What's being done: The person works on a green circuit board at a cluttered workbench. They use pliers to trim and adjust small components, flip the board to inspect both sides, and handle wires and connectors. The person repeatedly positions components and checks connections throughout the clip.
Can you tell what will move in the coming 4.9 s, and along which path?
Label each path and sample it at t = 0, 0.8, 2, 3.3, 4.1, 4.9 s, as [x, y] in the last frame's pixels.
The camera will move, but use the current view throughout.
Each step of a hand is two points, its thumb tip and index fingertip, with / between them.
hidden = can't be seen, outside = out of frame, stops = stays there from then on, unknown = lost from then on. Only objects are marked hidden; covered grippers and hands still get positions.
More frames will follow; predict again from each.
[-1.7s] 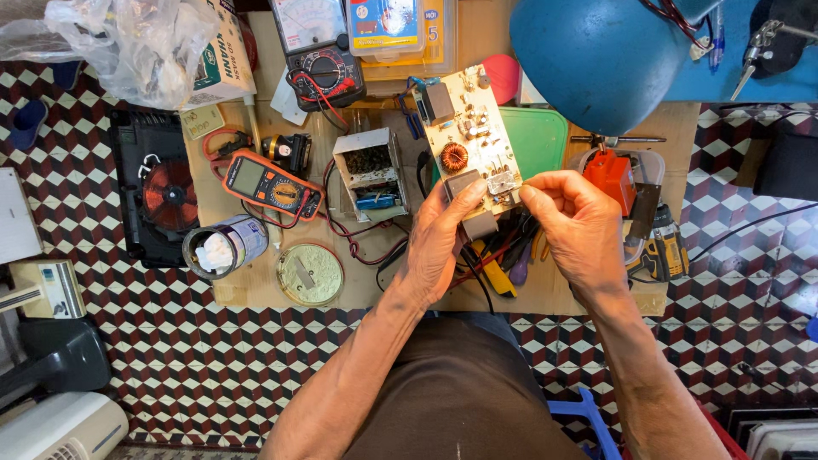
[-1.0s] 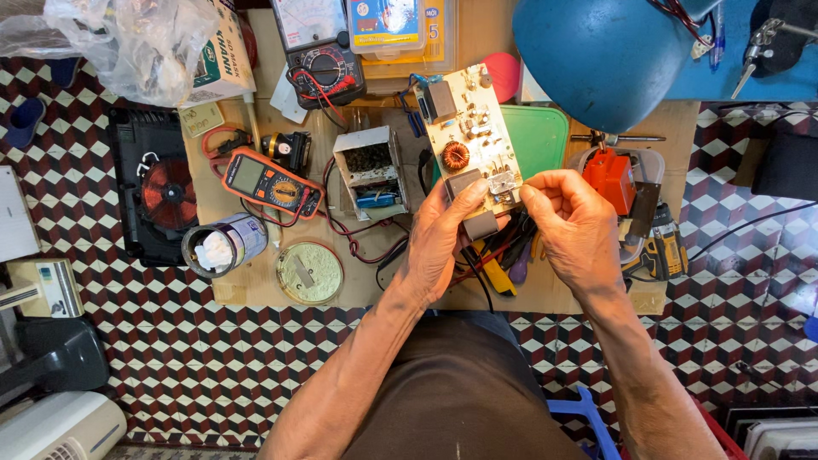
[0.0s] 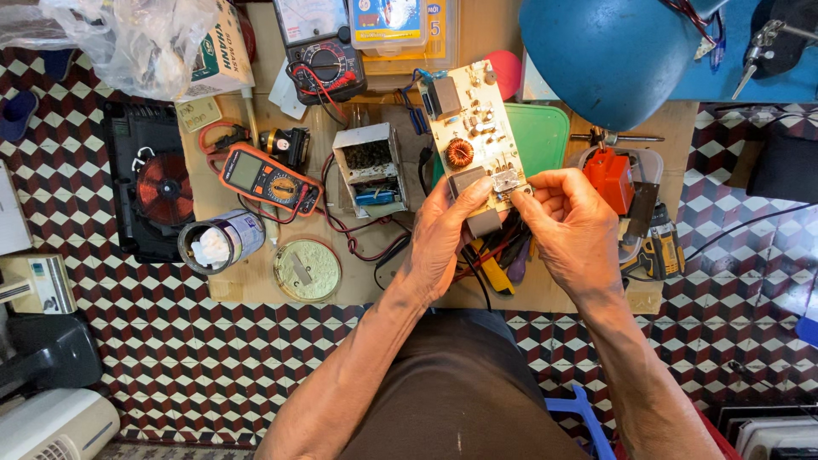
green and cream circuit board: [470, 141] [469, 139] [457, 139] [455, 177] [439, 223] [380, 185]
left hand: [481, 185]/[487, 168] [475, 190]/[482, 164] [463, 211]/[471, 175] [429, 188]/[455, 181] [390, 200]/[442, 226] [250, 148]/[353, 95]
right hand: [517, 197]/[530, 186] [526, 194]/[527, 187] [519, 209]/[528, 197] [501, 227]/[494, 177] [490, 232]/[471, 205] [430, 193]/[416, 160]

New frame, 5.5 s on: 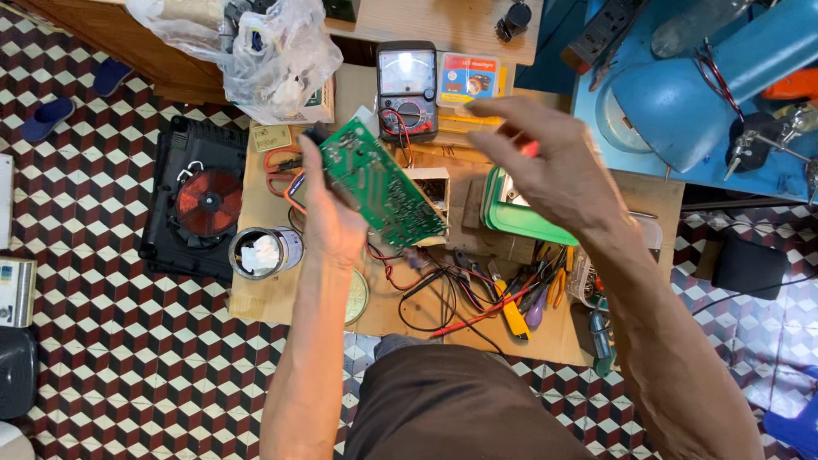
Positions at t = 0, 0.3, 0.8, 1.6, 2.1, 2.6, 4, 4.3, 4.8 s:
green and cream circuit board: [378, 187] [353, 239] [366, 245] [356, 232] [362, 236] [363, 255] [523, 246] [539, 238] [556, 231]
left hand: [299, 141]/[351, 134] [294, 192]/[327, 188] [315, 194]/[339, 195] [316, 177]/[348, 190] [323, 182]/[352, 194] [325, 203]/[345, 208] [521, 194]/[530, 199] [538, 190]/[539, 192] [563, 182]/[562, 182]
right hand: [479, 140]/[473, 111] [513, 211]/[498, 217] [439, 244]/[440, 231] [426, 248]/[434, 227] [433, 289]/[444, 270] [436, 261]/[439, 255] [554, 261]/[551, 249] [568, 254]/[560, 242] [582, 248]/[572, 235]

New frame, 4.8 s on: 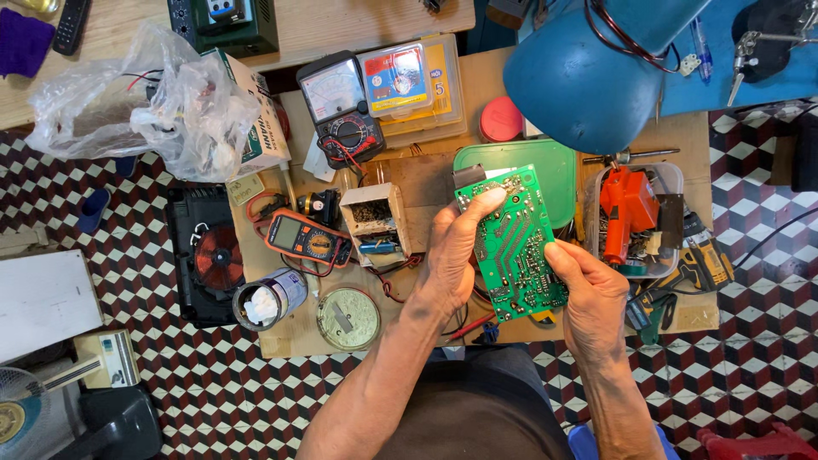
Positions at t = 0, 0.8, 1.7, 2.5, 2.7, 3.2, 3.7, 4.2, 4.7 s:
green and cream circuit board: [514, 244] [530, 239] [521, 333] [461, 370] [450, 369] [431, 354] [432, 348] [427, 311] [428, 273]
left hand: [496, 195]/[506, 186] [511, 198]/[516, 186] [539, 297]/[547, 285] [381, 243]/[381, 231] [379, 237]/[384, 231] [391, 232]/[389, 236] [388, 244]/[382, 234] [386, 244]/[378, 233] [383, 257]/[383, 237]
right hand: [554, 254]/[545, 237] [563, 249]/[552, 233] [602, 330]/[581, 317] [549, 372]/[538, 358] [540, 366]/[529, 353] [520, 352]/[513, 334] [518, 343]/[512, 327] [497, 307]/[490, 298] [482, 283]/[476, 279]

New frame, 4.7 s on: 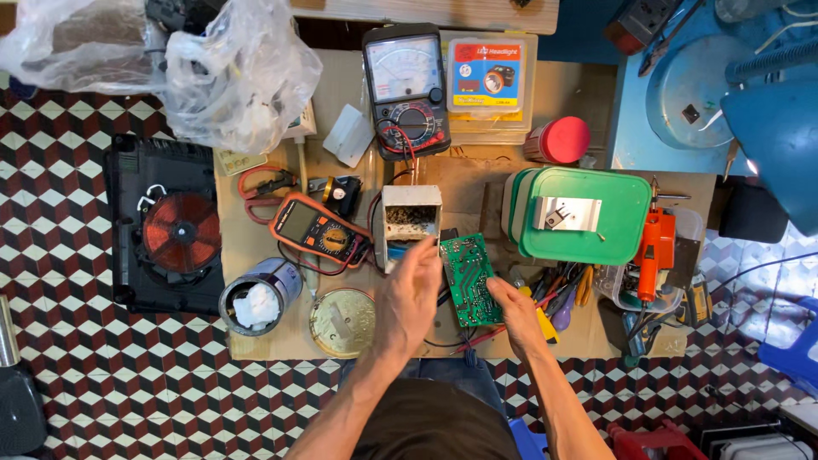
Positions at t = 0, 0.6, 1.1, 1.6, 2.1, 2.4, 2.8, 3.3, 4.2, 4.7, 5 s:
green and cream circuit board: [470, 280] [447, 242] [500, 271] stops
small black transistor: [555, 217] [546, 214] [556, 218] [533, 291] [524, 284] [570, 302] [570, 295] [577, 301] [582, 298] [615, 309] [661, 310]
red and black needle-nose pliers: hidden hidden hidden hidden hidden hidden [632, 277] [632, 277] [632, 277] [630, 290] [661, 337]
left hand: [432, 262]/[427, 237] [551, 228]/[535, 208] [555, 233]/[542, 216] [528, 299]/[525, 279] [519, 290]/[514, 274] [560, 305]/[558, 285] [559, 301]/[556, 279] [567, 306]/[565, 286] [573, 305]/[570, 284] [602, 313]/[602, 293] [648, 313]/[650, 292]
right hand: [492, 284]/[480, 278] [488, 288]/[486, 278] [527, 330]/[523, 321] [548, 279]/[568, 274] [553, 299]/[561, 291] [582, 330]/[578, 336] [515, 293]/[511, 283] [545, 287]/[562, 279] [522, 258]/[527, 261] [549, 255]/[545, 266] [556, 281]/[556, 295]

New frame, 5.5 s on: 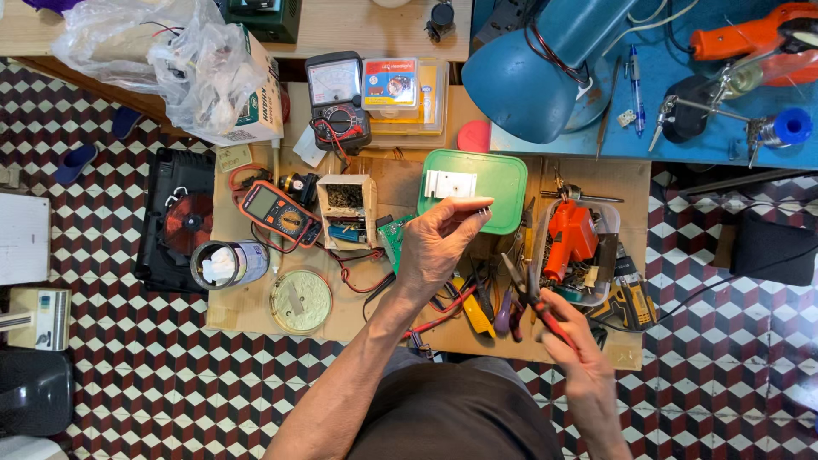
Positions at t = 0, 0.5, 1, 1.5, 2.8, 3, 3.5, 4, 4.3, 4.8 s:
small black transistor: [483, 211] [495, 200] [499, 195] [497, 195] [493, 211] [492, 212] [490, 210] [490, 200] [485, 194] [485, 192]
red and black needle-nose pliers: [533, 300] [544, 279] [469, 201] [442, 185] [437, 205] [435, 207] [428, 208] [430, 211] [424, 211] [425, 206]
left hand: [484, 219]/[488, 202] [495, 208]/[499, 195] [499, 203]/[503, 189] [493, 203]/[503, 193] [482, 200]/[500, 197] [481, 201]/[499, 198] [479, 201]/[496, 199] [478, 196]/[493, 194] [479, 196]/[491, 186] [480, 198]/[491, 184]
right hand: [557, 344]/[548, 319] [533, 319]/[510, 284] [500, 268]/[477, 269] [496, 256]/[472, 264] [501, 257]/[479, 268] [499, 257]/[478, 269] [498, 256]/[477, 267] [495, 259]/[472, 274] stops

